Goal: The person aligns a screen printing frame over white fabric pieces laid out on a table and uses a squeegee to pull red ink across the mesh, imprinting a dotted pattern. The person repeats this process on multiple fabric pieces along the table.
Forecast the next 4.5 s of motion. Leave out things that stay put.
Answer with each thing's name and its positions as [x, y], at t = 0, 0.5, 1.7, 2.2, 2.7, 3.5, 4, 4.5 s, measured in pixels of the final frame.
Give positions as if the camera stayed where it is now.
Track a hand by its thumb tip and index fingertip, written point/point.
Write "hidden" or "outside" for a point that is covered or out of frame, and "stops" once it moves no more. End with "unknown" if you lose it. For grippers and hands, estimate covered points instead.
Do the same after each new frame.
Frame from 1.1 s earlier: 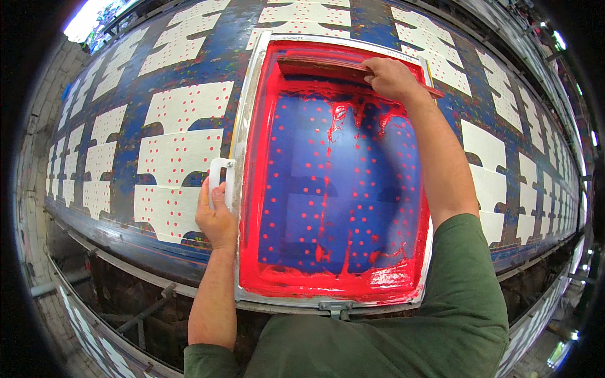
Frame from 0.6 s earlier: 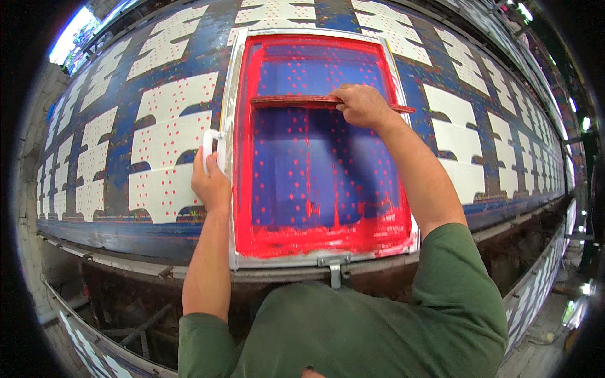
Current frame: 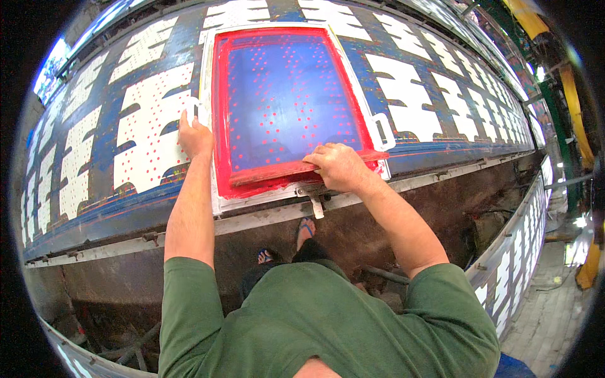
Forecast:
screen printing frame with blue mesh: [288, 106] [283, 104] [314, 92] [393, 98] [408, 97] [405, 102] [394, 105] [397, 103]
red ink-stained wooden squeegee: [307, 167] [301, 183] [420, 166] [420, 166] [420, 166] [420, 166] [422, 166] [425, 156]
left hand: [194, 119]/[184, 111] [183, 122]/[174, 121] [178, 120]/[171, 121] [294, 98]/[285, 96] [337, 101]/[330, 98] [334, 106]/[327, 105] [336, 86]/[331, 84] [337, 90]/[336, 87]
right hand: [319, 169]/[309, 160] [325, 198]/[306, 181] [401, 132]/[400, 116] [444, 132]/[443, 122] [457, 138]/[455, 130] [454, 142]/[456, 131] [442, 170]/[436, 159] [437, 161]/[430, 149]

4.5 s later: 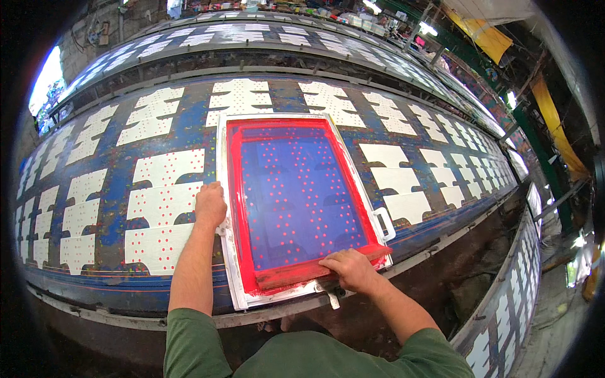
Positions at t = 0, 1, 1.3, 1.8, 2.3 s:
red ink-stained wooden squeegee: [323, 267] [289, 142] [283, 132] [293, 168] [314, 264]
right hand: [339, 274]/[323, 262] [297, 144]/[288, 141] [293, 130]/[284, 128] [301, 168]/[292, 164] [330, 264]/[316, 254]

